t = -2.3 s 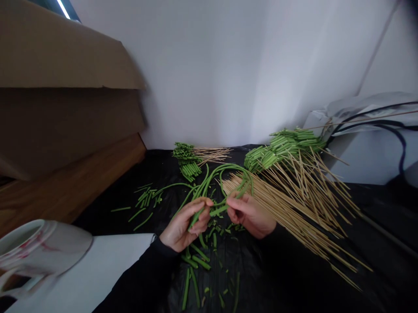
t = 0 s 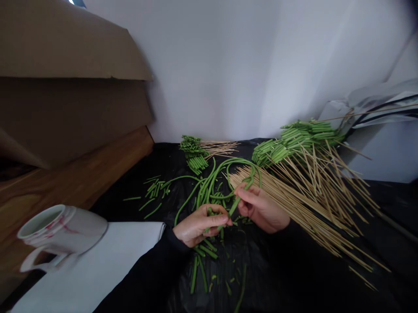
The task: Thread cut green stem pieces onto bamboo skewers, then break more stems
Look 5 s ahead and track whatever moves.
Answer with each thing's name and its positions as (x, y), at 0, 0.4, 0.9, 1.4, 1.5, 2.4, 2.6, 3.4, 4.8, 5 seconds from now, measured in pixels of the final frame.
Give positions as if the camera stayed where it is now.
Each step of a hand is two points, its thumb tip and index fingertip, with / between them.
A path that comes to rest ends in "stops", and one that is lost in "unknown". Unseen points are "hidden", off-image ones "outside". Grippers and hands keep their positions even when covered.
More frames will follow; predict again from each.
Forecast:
long thin green stem: (244, 189) (244, 190) (253, 194) (247, 194) (245, 194) (255, 196) (254, 199) (246, 199) (242, 203) (246, 204)
handful of short green stem pieces: (209, 221) (210, 219) (204, 210) (210, 221) (211, 219) (210, 213) (209, 211) (208, 215) (206, 213) (192, 209)
left hand: (230, 217)/(229, 225) (231, 219)/(230, 224) (212, 193)/(210, 202) (223, 203)/(229, 211) (229, 211)/(229, 218) (227, 205)/(227, 211) (223, 199)/(223, 207) (218, 196)/(220, 207) (216, 197)/(216, 205) (202, 189)/(199, 197)
right hand: (236, 193)/(237, 197) (234, 196)/(236, 199) (231, 202)/(231, 199) (232, 200)/(235, 208) (228, 204)/(232, 210) (233, 196)/(235, 200) (232, 196)/(234, 199) (228, 202)/(231, 208) (228, 205)/(230, 208) (230, 205)/(235, 208)

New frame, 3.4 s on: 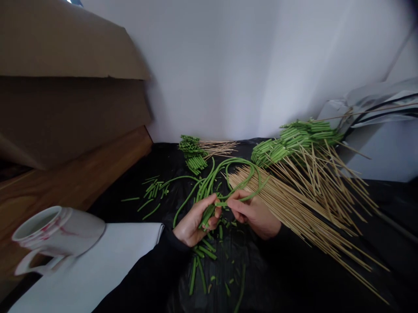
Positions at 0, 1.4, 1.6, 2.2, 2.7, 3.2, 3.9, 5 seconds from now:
long thin green stem: (246, 199) (242, 204) (246, 204) (234, 203) (229, 213) (227, 216) (224, 200) (226, 212)
handful of short green stem pieces: (207, 216) (205, 213) (191, 210) (208, 220) (209, 221) (209, 220) (197, 207) (207, 213)
left hand: (218, 196)/(219, 207) (215, 197)/(215, 206) (201, 189)/(198, 197) (228, 214)/(224, 219) (228, 209)/(229, 218) (231, 214)/(230, 221) (205, 188)/(207, 195) (223, 209)/(220, 213)
right hand: (227, 202)/(231, 208) (227, 205)/(229, 208) (229, 205)/(234, 208) (230, 205)/(231, 205) (231, 200)/(237, 207) (231, 199)/(235, 204) (233, 197)/(233, 198) (231, 206)/(229, 211)

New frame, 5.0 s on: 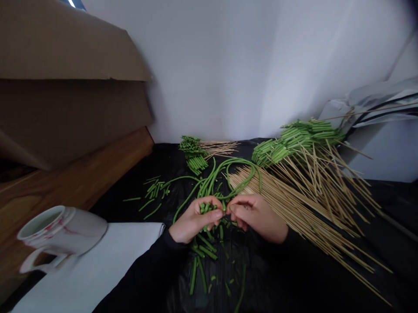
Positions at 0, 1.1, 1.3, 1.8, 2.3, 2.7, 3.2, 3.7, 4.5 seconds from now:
long thick curved green stem: hidden (216, 177) (223, 176) (242, 175) (241, 174) (249, 172) (254, 173) (249, 171) (252, 168)
handful of short green stem pieces: (207, 213) (204, 207) (203, 206) (207, 220) (212, 221) (206, 216) (191, 219) (211, 224) (211, 230)
left hand: (222, 209)/(220, 213) (211, 203)/(207, 207) (221, 202)/(217, 208) (225, 205)/(229, 210) (233, 217)/(229, 220) (220, 199)/(219, 206) (207, 197)/(199, 208) (223, 204)/(224, 210) (233, 219)/(235, 227)
right hand: (231, 206)/(228, 211) (224, 220)/(220, 224) (224, 209)/(224, 217) (237, 191)/(237, 198) (232, 196)/(234, 201) (233, 196)/(233, 199) (243, 187)/(249, 202) (232, 204)/(228, 203) (239, 193)/(237, 192)

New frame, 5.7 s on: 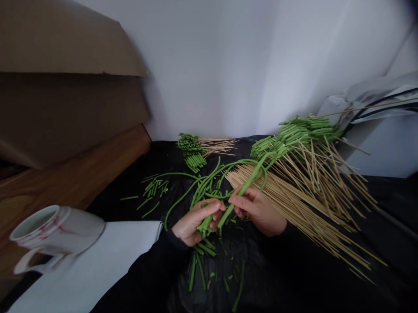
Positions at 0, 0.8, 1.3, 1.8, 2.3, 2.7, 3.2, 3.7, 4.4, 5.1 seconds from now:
long thick curved green stem: (256, 170) (256, 167) (269, 184) (275, 197) (269, 175) (268, 175) (267, 175) (278, 208) (279, 182) (275, 183)
handful of short green stem pieces: (205, 223) (210, 226) (209, 215) (210, 213) (208, 218) (212, 229) (211, 229) (204, 214) (217, 231) (217, 231)
left hand: (223, 204)/(224, 212) (230, 213)/(229, 218) (218, 195)/(219, 201) (213, 192)/(212, 201) (219, 199)/(221, 208) (230, 215)/(227, 221) (231, 217)/(230, 222) (212, 192)/(213, 197) (224, 206)/(228, 203) (221, 201)/(228, 209)
right hand: (230, 198)/(233, 203) (235, 193)/(234, 196) (230, 195)/(228, 192) (220, 207)/(220, 203) (228, 197)/(234, 214) (236, 188)/(236, 195) (233, 195)/(233, 199) (228, 200)/(225, 196) (239, 188)/(242, 191) (236, 190)/(235, 194)

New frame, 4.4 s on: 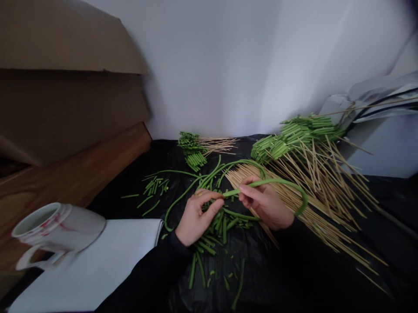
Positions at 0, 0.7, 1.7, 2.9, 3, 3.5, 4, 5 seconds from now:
long thick curved green stem: (280, 181) (275, 182) (274, 188) (264, 184) (264, 185) (264, 190) (257, 187) (254, 184)
few short green stem pieces: hidden hidden hidden (213, 206) (212, 205) (208, 199) (204, 192) (216, 206)
left hand: (224, 205)/(228, 201) (222, 199)/(228, 208) (225, 203)/(228, 206) (226, 208)/(223, 210) (225, 206)/(226, 213) (225, 214)/(225, 218) (216, 193)/(214, 199) (224, 209)/(230, 212)
right hand: (240, 187)/(242, 189) (236, 189)/(236, 192) (237, 189)/(238, 192) (244, 184)/(242, 188) (241, 188)/(239, 191) (236, 197)/(234, 198) (229, 204)/(229, 200) (238, 194)/(240, 198)

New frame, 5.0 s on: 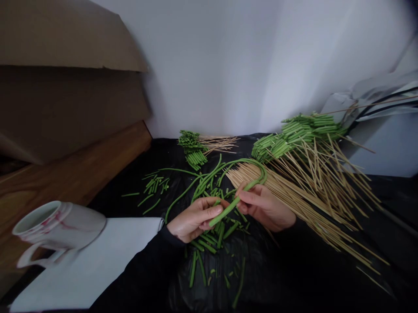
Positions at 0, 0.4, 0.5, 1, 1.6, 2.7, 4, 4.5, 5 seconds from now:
long thick curved green stem: (255, 183) (255, 183) (254, 183) (249, 181) (258, 180) (252, 199) (263, 180) (265, 174) (266, 177)
few short green stem pieces: (216, 204) (219, 208) (219, 209) (213, 199) (214, 201) (207, 196) (199, 191) (199, 198) (209, 206)
left hand: (225, 208)/(231, 210) (227, 211)/(232, 220) (228, 214)/(230, 221) (224, 203)/(219, 208) (212, 189)/(212, 193) (216, 205)/(213, 204) (216, 192)/(210, 195) (211, 188)/(216, 196) (228, 215)/(226, 221)
right hand: (239, 193)/(240, 197) (234, 201)/(235, 204) (231, 203)/(234, 205) (241, 189)/(243, 193) (231, 194)/(234, 197) (251, 174)/(251, 185) (234, 192)/(236, 190) (236, 195)/(232, 198) (233, 197)/(230, 199)

